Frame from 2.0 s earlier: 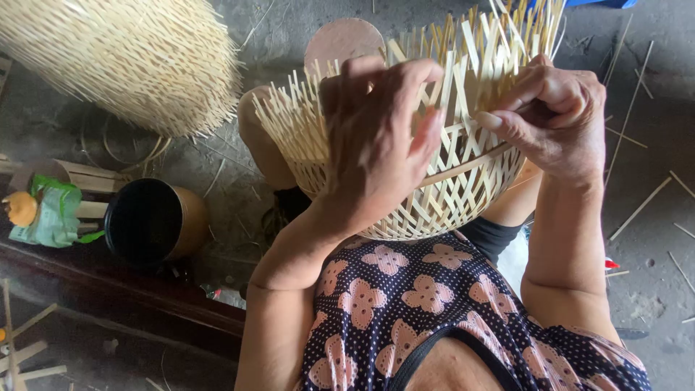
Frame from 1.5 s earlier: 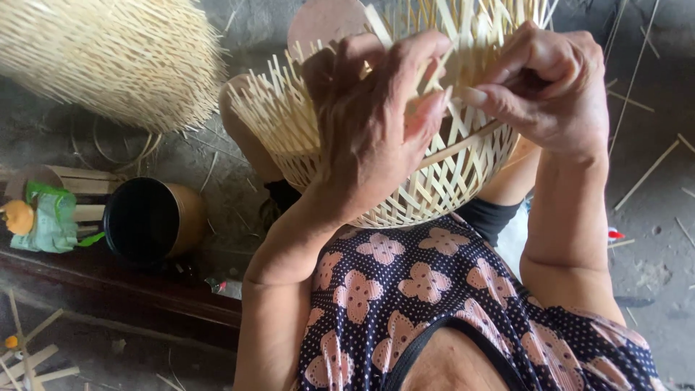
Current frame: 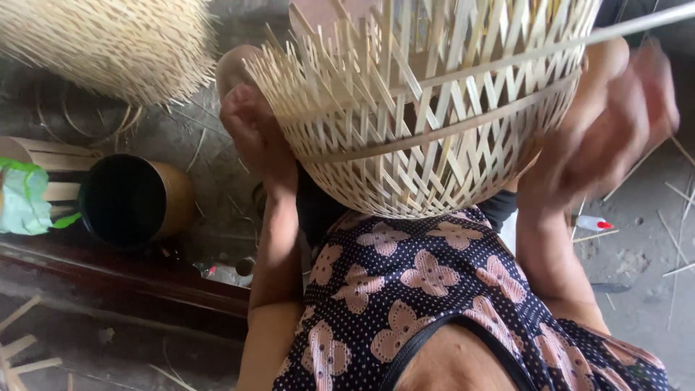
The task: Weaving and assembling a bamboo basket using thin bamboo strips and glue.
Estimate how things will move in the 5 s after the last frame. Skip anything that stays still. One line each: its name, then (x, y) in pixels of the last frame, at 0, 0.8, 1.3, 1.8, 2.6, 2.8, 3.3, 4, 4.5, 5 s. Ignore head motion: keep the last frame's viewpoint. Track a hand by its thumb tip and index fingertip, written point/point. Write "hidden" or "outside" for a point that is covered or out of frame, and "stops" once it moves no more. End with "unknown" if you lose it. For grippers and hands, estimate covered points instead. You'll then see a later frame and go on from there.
partly woven bamboo basket: (418, 114) (406, 110) (406, 103) (420, 127) (456, 139) (470, 150) (443, 129) (455, 135) (453, 120) (445, 119)
long thin bamboo strip: (576, 43) (576, 43) (576, 43) (576, 43) hidden hidden hidden (497, 96) (510, 91) (497, 93)
left hand: (255, 107)/(244, 87) (270, 113)/(253, 93) (266, 107)/(260, 94) (372, 136)/(335, 132) (425, 128)/(402, 102) (439, 127)/(415, 99) (406, 127)/(366, 94) (414, 98)/(425, 97) (446, 172)/(463, 167) (451, 187)/(468, 188)
right hand: (572, 105)/(618, 66) (431, 182)/(442, 186) (430, 181)/(432, 188) (587, 91)/(575, 99) (527, 67)/(535, 82) (499, 49)/(508, 66) (518, 60)/(530, 80) (484, 82)/(518, 81) (481, 89)/(516, 79) (483, 91)/(512, 80)

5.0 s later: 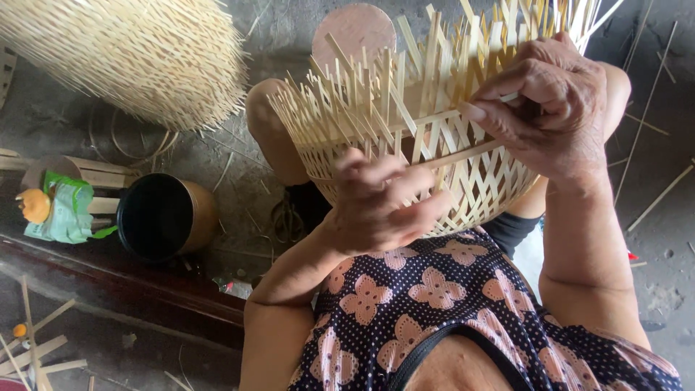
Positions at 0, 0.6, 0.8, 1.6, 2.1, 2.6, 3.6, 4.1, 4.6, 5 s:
partly woven bamboo basket: (429, 136) (430, 144) (442, 146) (459, 148) (457, 151) (450, 151) (442, 159) stops
long thin bamboo strip: (456, 112) (459, 115) (470, 115) (586, 103) (611, 82) (610, 116) (578, 122) (575, 147) (572, 154) (562, 145)
left hand: (439, 198)/(452, 199) (403, 152)/(411, 158) (412, 149)/(414, 123) (431, 143)/(425, 124) (430, 140)/(421, 125) (432, 145)/(418, 129) stops
right hand: (462, 111)/(487, 101) (464, 113)/(492, 104) (474, 113)/(501, 104) (518, 133)/(556, 98) (484, 114)/(495, 89) (485, 108)/(490, 82) (474, 98)/(484, 80) (457, 117)/(479, 90) (456, 130)/(469, 92) (457, 121)/(485, 97)

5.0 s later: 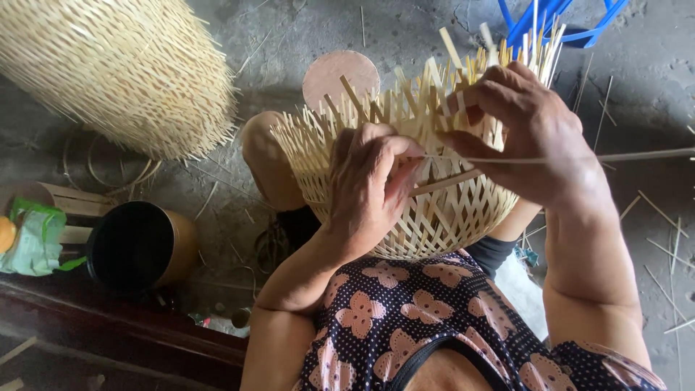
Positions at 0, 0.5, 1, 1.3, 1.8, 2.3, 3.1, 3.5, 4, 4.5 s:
partly woven bamboo basket: (429, 174) (428, 174) (433, 179) (424, 186) (437, 171) (430, 169) (436, 168) (439, 164) (431, 167) (420, 152)
long thin bamboo strip: (532, 161) (532, 157) (539, 186) (527, 104) (507, 100) (467, 124) (457, 127) (455, 130) (454, 127) (457, 124)
left hand: (421, 162)/(413, 149) (422, 163)/(414, 150) (429, 167)/(407, 160) (417, 153)/(407, 144) (421, 140)/(408, 136) (413, 130)/(399, 145) (417, 121)/(401, 127) (428, 114)/(410, 128) (426, 111)/(411, 116) (434, 240)/(409, 182)
right hand: (443, 142)/(466, 122) (452, 151)/(456, 132) (442, 155)/(453, 111) (433, 154)/(434, 146) (478, 111)/(490, 98) (463, 125)/(477, 121) (460, 123)/(478, 124) (456, 127)/(475, 125) (455, 122)/(477, 121) (465, 124)/(483, 124)

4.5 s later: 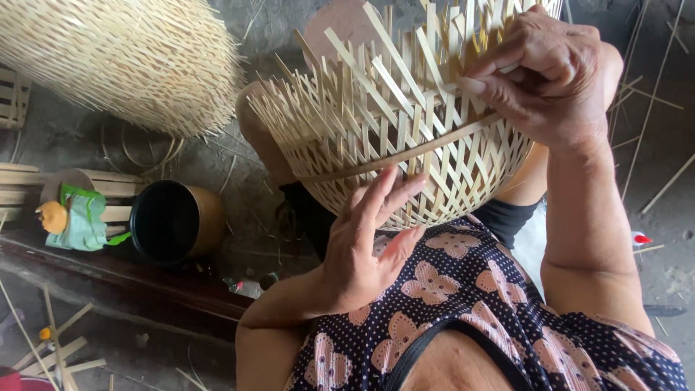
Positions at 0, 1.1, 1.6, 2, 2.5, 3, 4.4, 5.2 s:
partly woven bamboo basket: (407, 125) (404, 135) (408, 128) (417, 140) (409, 143) (410, 145) (409, 147) (420, 147)
long thin bamboo strip: (454, 87) (451, 97) (446, 109) (444, 115) (447, 118) stops
left hand: (427, 222)/(387, 166) (412, 242)/(377, 175) (435, 190)/(431, 178) (423, 155)/(375, 119) (412, 174)/(352, 140) (422, 172)/(375, 138) (370, 99)/(347, 93) (406, 88)/(388, 39)
right hand: (463, 86)/(485, 83) (470, 92)/(493, 83) (464, 97)/(495, 96) (473, 100)/(494, 93) (475, 105)/(499, 97) (474, 108)/(500, 101) (476, 104)/(498, 97) (470, 104)/(494, 99)

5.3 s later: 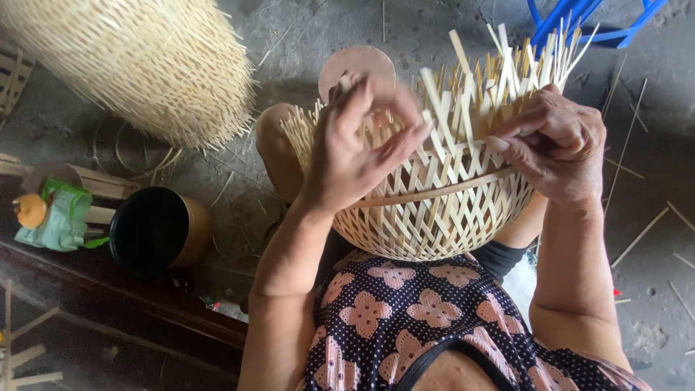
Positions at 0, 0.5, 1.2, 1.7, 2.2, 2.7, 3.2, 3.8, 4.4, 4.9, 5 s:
partly woven bamboo basket: (434, 168) (444, 165) (454, 171) (449, 149) (447, 150) (452, 156) (465, 159) (427, 164) (447, 154) (435, 161) (432, 160)
long thin bamboo strip: (483, 142) (483, 138) (492, 132) (497, 129) (493, 130) (500, 128) (655, 90) (655, 90) (591, 129) (551, 109) (566, 157)
left hand: (422, 125)/(406, 85) (445, 127)/(429, 107) (465, 132)/(453, 115) (443, 201)/(432, 137) (435, 210)/(433, 141) (447, 194)/(436, 149) (419, 191)/(393, 151) (296, 150)/(274, 120) (376, 173)/(369, 162) (407, 180)/(403, 163) (414, 184)/(404, 167)
right hand: (486, 138)/(507, 134) (482, 135)/(505, 141) (477, 137)/(495, 135) (481, 140)/(494, 136) (480, 138)/(498, 131) (483, 138)/(503, 133) (661, 145)/(646, 141) (569, 141)/(552, 110) (558, 126)/(574, 105) (466, 140)/(472, 121) (488, 165)/(509, 123)

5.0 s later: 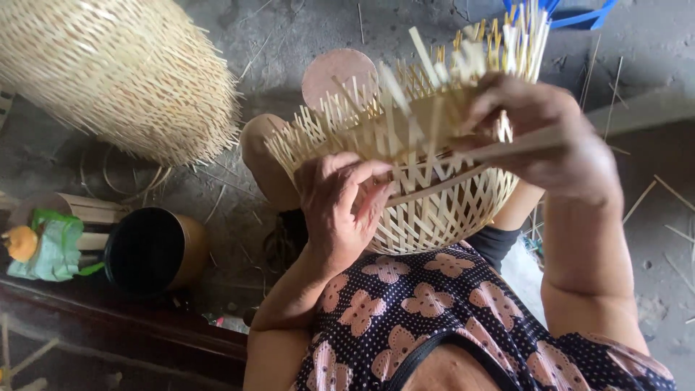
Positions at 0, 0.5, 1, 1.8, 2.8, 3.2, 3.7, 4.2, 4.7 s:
partly woven bamboo basket: (407, 157) (408, 167) (408, 178) (403, 185) (401, 171) (403, 170) (410, 163) (409, 160) (407, 148)
long thin bamboo strip: (521, 143) (509, 145) (499, 198) (485, 229) (498, 131) (470, 133) (448, 142) (450, 139) (446, 136)
left hand: (393, 183)/(381, 166) (392, 185)/(381, 168) (393, 182)/(384, 169) (395, 183)/(382, 173) (388, 174)/(377, 173) (382, 173)/(371, 168) (378, 144)/(363, 151) (364, 144)/(317, 114) (414, 178)/(387, 152)
right hand: (460, 158)/(475, 116) (425, 159)/(425, 132) (412, 170)/(405, 128) (395, 172)/(402, 140) (426, 156)/(457, 124) (466, 129)/(480, 118) (464, 133)/(477, 128) (469, 134)/(486, 130) (460, 136)/(484, 132)

